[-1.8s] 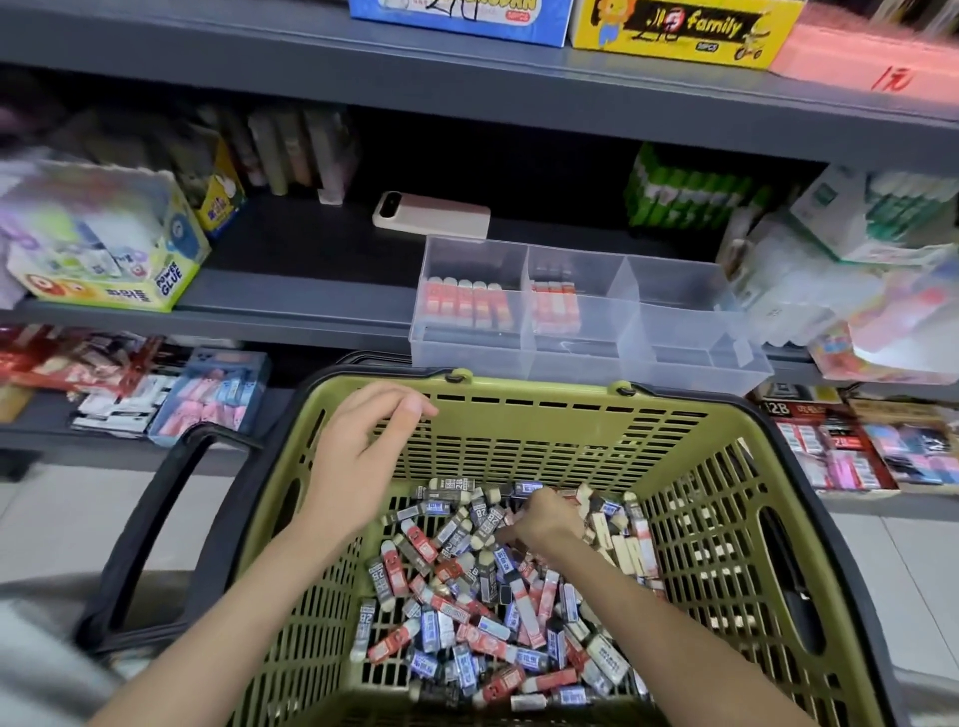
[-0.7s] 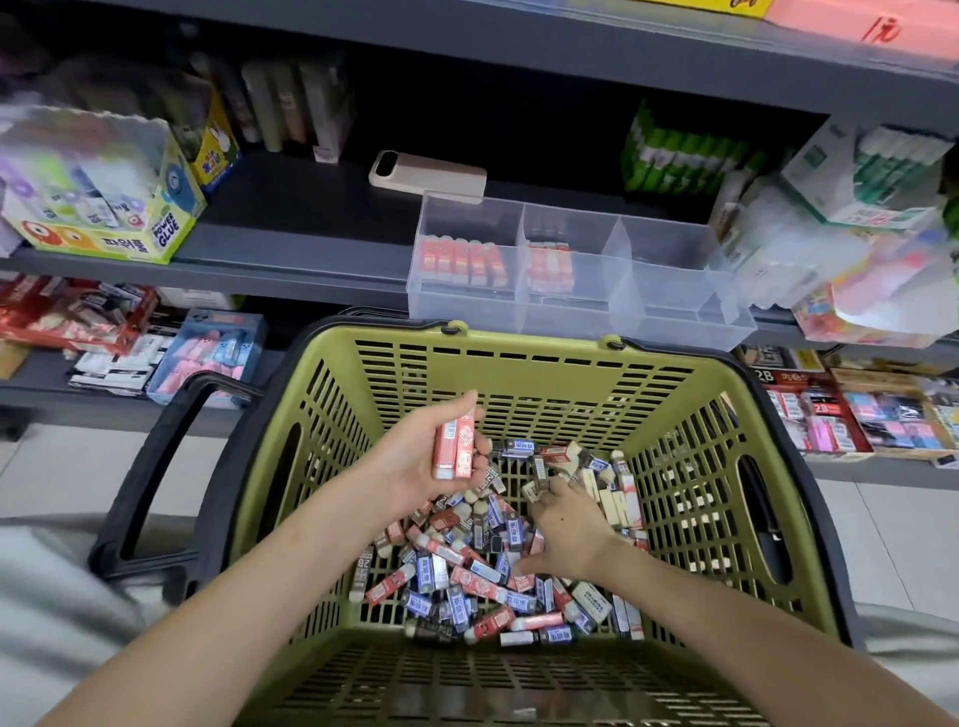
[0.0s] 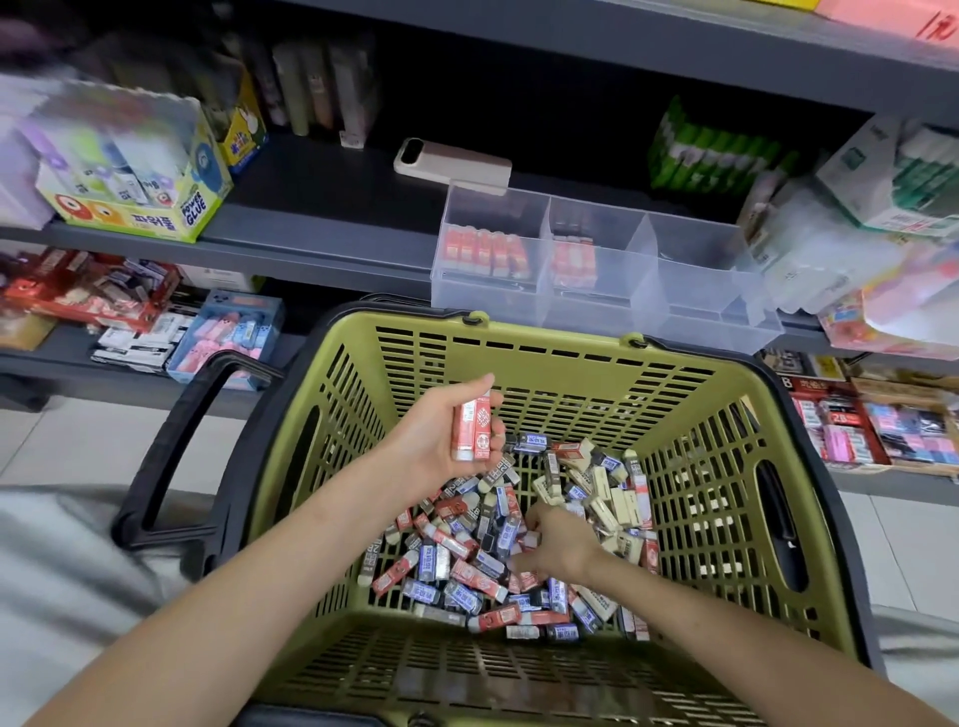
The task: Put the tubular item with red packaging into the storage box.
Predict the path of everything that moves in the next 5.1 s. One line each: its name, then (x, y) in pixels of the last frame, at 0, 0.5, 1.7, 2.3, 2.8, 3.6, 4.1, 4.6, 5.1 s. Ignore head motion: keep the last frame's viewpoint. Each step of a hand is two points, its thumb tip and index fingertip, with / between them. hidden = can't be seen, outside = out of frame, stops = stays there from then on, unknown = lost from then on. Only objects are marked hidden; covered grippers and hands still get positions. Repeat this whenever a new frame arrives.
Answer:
red-sleeved eraser stick: hidden hidden (519, 560) (536, 491) (630, 222) (601, 259) (603, 253) stops
red-sleeved eraser stick: hidden hidden (487, 466) (481, 408) (487, 249) (512, 230) (567, 255) (635, 231) (618, 257)
red-sleeved eraser stick: (463, 430) (484, 463) (450, 487) (437, 444) (446, 292) (472, 272) (511, 298) (500, 290) (495, 289)
left hand: (502, 384)/(510, 404) (534, 407)/(550, 448) (511, 443)/(488, 438) (502, 385)/(496, 392) (496, 215)/(495, 216) (522, 199)/(522, 203) (579, 218)/(570, 230) (554, 204)/(547, 226) (544, 199)/(542, 222)
right hand: (503, 562)/(525, 520) (509, 466)/(507, 440) (515, 494)/(520, 512) (538, 473)/(547, 453) (645, 196)/(652, 192) (624, 229)/(609, 241) (557, 234)/(553, 218) (634, 208)/(641, 198) (618, 223)/(624, 230)

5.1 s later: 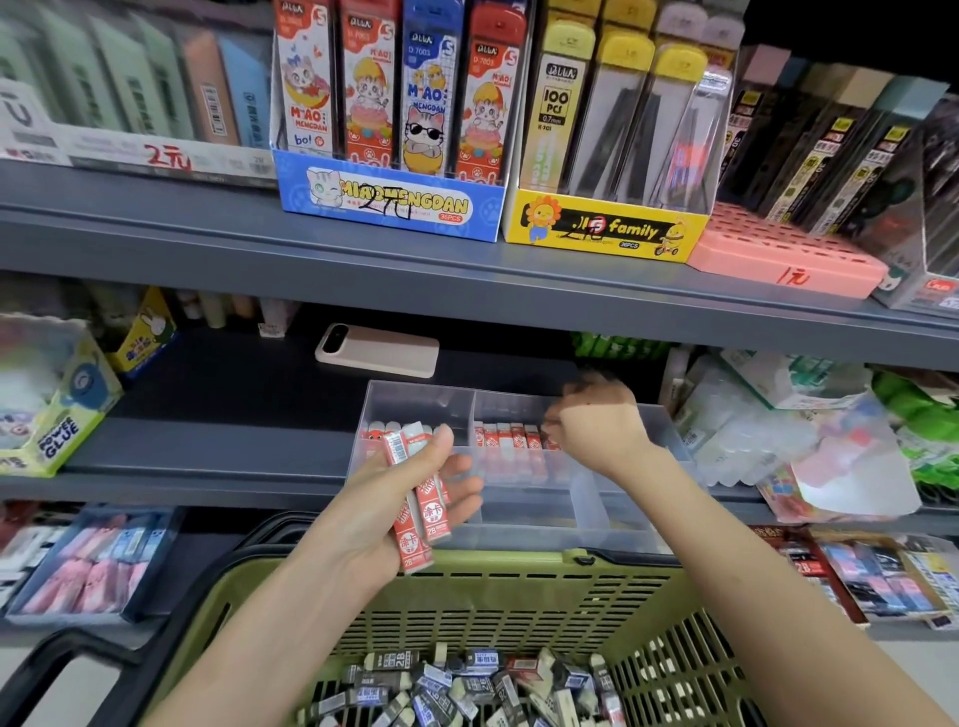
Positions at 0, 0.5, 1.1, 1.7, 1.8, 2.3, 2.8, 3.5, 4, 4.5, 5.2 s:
red-sleeved eraser stick: hidden hidden (373, 454) (403, 453) (411, 451) (507, 428) hidden hidden hidden hidden hidden
red-sleeved eraser stick: (411, 537) (437, 527) (366, 507) (396, 524) (400, 530) (400, 517) (401, 510) (376, 470) (395, 466) (467, 449) (546, 413)
left hand: (458, 438)/(463, 441) (450, 422)/(477, 439) (357, 408)/(378, 418) (390, 421)/(418, 414) (400, 426)/(433, 413) (392, 414)/(431, 419) (383, 414)/(424, 413) (363, 406)/(415, 428) (393, 435)/(416, 430) (455, 447)/(468, 443) (473, 511)/(448, 484)
right hand: (547, 410)/(554, 411) (429, 497)/(458, 488) (494, 411)/(525, 424) (380, 479)/(396, 472) (400, 475)/(405, 478) (505, 421)/(537, 425) (487, 398)/(499, 437) (525, 403)/(560, 438) (519, 426)/(535, 437) (485, 460)/(473, 472) (527, 407)/(553, 402)

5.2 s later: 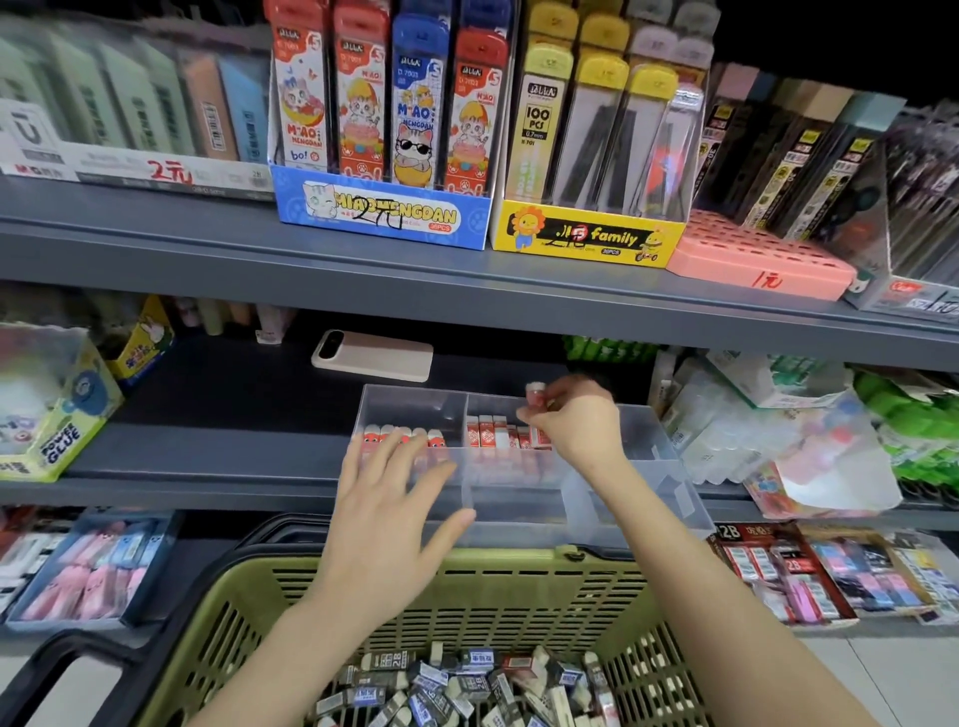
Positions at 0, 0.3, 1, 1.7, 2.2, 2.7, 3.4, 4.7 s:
red-sleeved eraser stick: (536, 414) (521, 432) hidden hidden hidden hidden hidden hidden
left hand: (465, 508)/(442, 484) (461, 510)/(441, 481) (410, 532)/(401, 514) (351, 616)/(367, 602) (339, 670)/(339, 627) (324, 688)/(334, 678) outside/(353, 683) (380, 722)/(363, 701)
right hand: (518, 408)/(544, 403) (509, 419)/(539, 417) (545, 523)/(537, 525) (527, 663)/(521, 646) outside/(367, 720) outside outside outside/(361, 709)

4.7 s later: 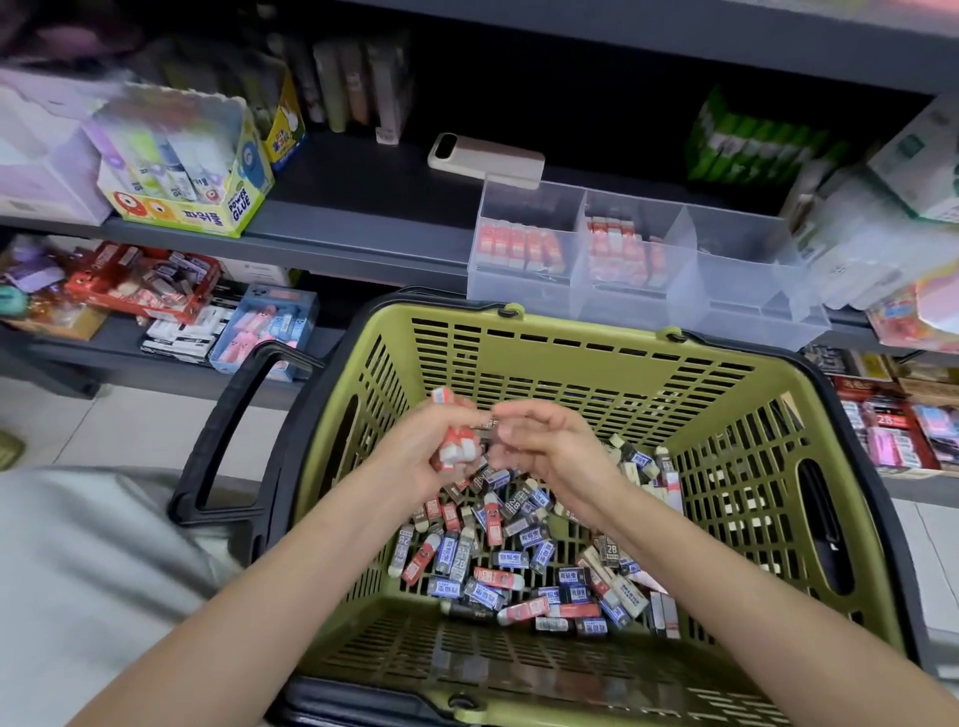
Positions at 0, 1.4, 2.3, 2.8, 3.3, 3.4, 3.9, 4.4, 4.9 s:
red-sleeved eraser stick: hidden (449, 468) (589, 217) (564, 212) (563, 236) (565, 235) (562, 238) hidden hidden
red-sleeved eraser stick: hidden (394, 387) (487, 211) (485, 199) (469, 209) (469, 210) (471, 215) (472, 212) (495, 228)
red-sleeved eraser stick: hidden hidden (464, 232) (462, 214) (446, 228) (445, 229) (447, 235) (446, 224) (428, 225)
red-sleeved eraser stick: hidden hidden (446, 241) (447, 228) (435, 240) (434, 241) (435, 246) (434, 237) (415, 246)
left hand: (502, 425)/(486, 417) (433, 370)/(417, 357) (486, 171)/(492, 192) (478, 159)/(488, 187) (459, 172)/(471, 196) (458, 173)/(470, 195) (459, 180)/(472, 201) (463, 172)/(480, 194) (441, 199)/(438, 202)
right hand: (495, 444)/(484, 422) (429, 481)/(447, 485) (588, 187)/(599, 198) (562, 215)/(567, 194) (552, 219)/(559, 218) (552, 220)/(559, 222) (556, 212)/(571, 229) (462, 203)/(454, 178) (496, 222)/(499, 211)

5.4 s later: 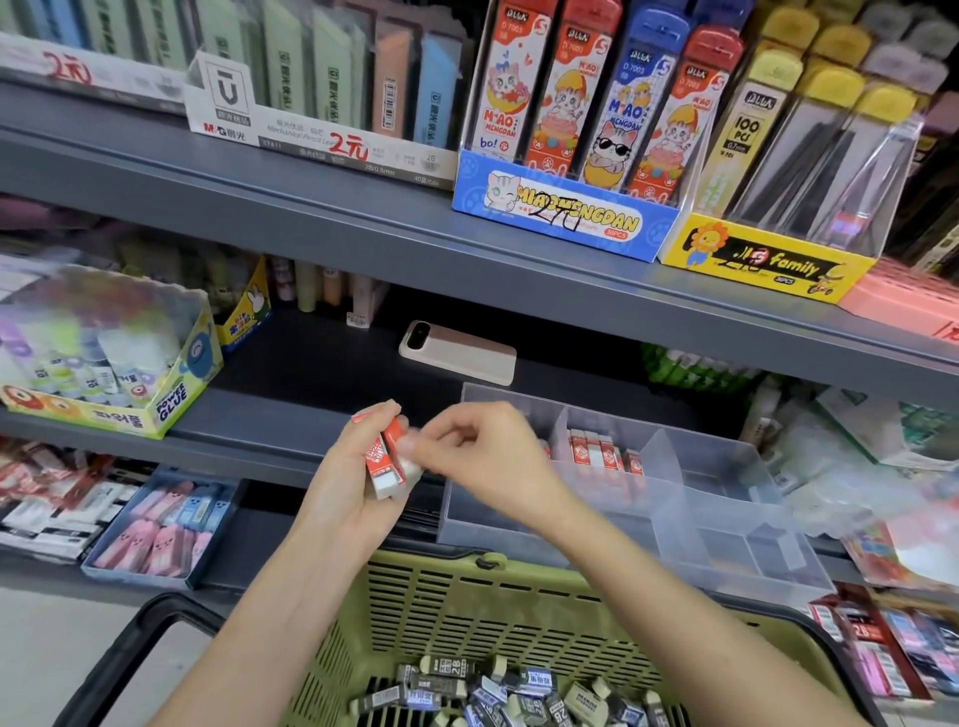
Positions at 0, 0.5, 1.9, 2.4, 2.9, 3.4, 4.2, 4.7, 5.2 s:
red-sleeved eraser stick: (399, 442) (513, 414) hidden (479, 441) stops
red-sleeved eraser stick: (381, 466) (383, 470) (476, 430) (672, 453) (625, 455) (623, 460) hidden hidden hidden
red-sleeved eraser stick: hidden hidden (417, 477) (417, 478) (418, 483) (422, 473) (548, 420) (498, 441) (497, 442)
red-sleeved eraser stick: hidden hidden (403, 486) (400, 489) (401, 495) (405, 485) (427, 473) (413, 472) (432, 462)
left hand: (404, 405)/(405, 407) (375, 395)/(397, 411) (473, 455)/(456, 450) (431, 437)/(450, 418) (439, 444)/(453, 424) (430, 443)/(446, 412) (426, 411)/(448, 393) (402, 420)/(429, 403) (417, 415)/(443, 393)
right hand: (395, 440)/(411, 454) (507, 395)/(520, 415) (495, 422)/(494, 407) (681, 427)/(689, 419) (616, 422)/(617, 424) (631, 435)/(619, 442) (548, 410)/(556, 446) (517, 435)/(524, 435) (437, 450)/(451, 458)

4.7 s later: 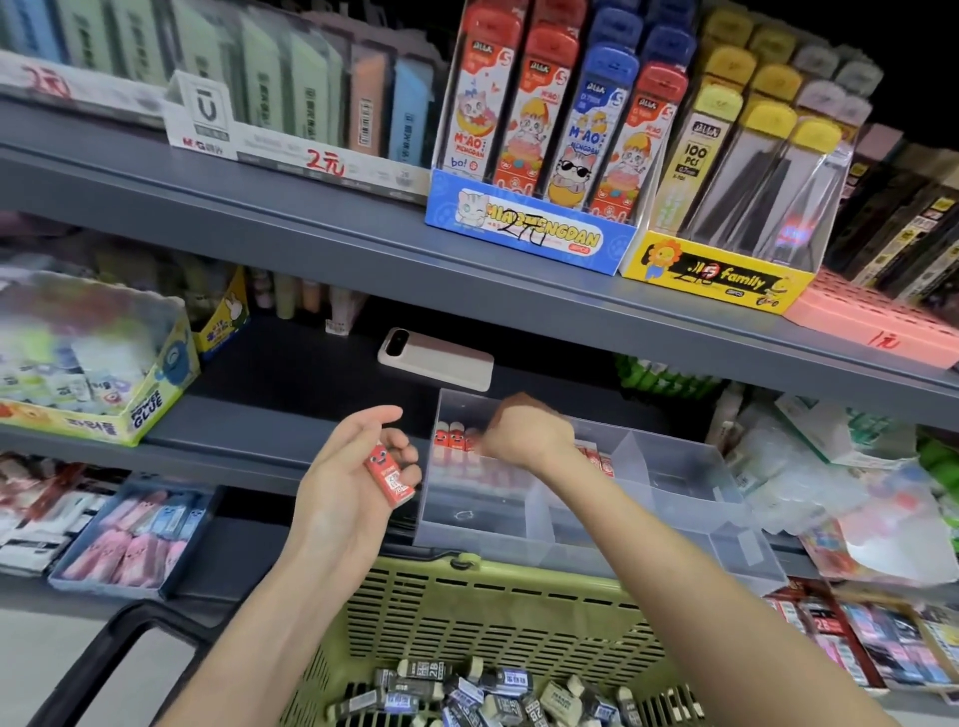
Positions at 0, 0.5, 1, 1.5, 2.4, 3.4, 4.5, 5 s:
red-sleeved eraser stick: (388, 475) (406, 466) (504, 425) (488, 449) (489, 461) stops
red-sleeved eraser stick: hidden hidden hidden hidden outside outside (303, 705) (301, 708)
left hand: (377, 424)/(404, 409) (392, 420)/(417, 398) (434, 409)/(453, 383) (452, 442)/(459, 401) (408, 589)/(420, 564) outside (367, 656)/(374, 643) (363, 662)/(373, 638)
right hand: (491, 439)/(498, 439) (411, 454)/(424, 462) (503, 424)/(511, 448) (501, 442)/(509, 441) outside outside outside outside

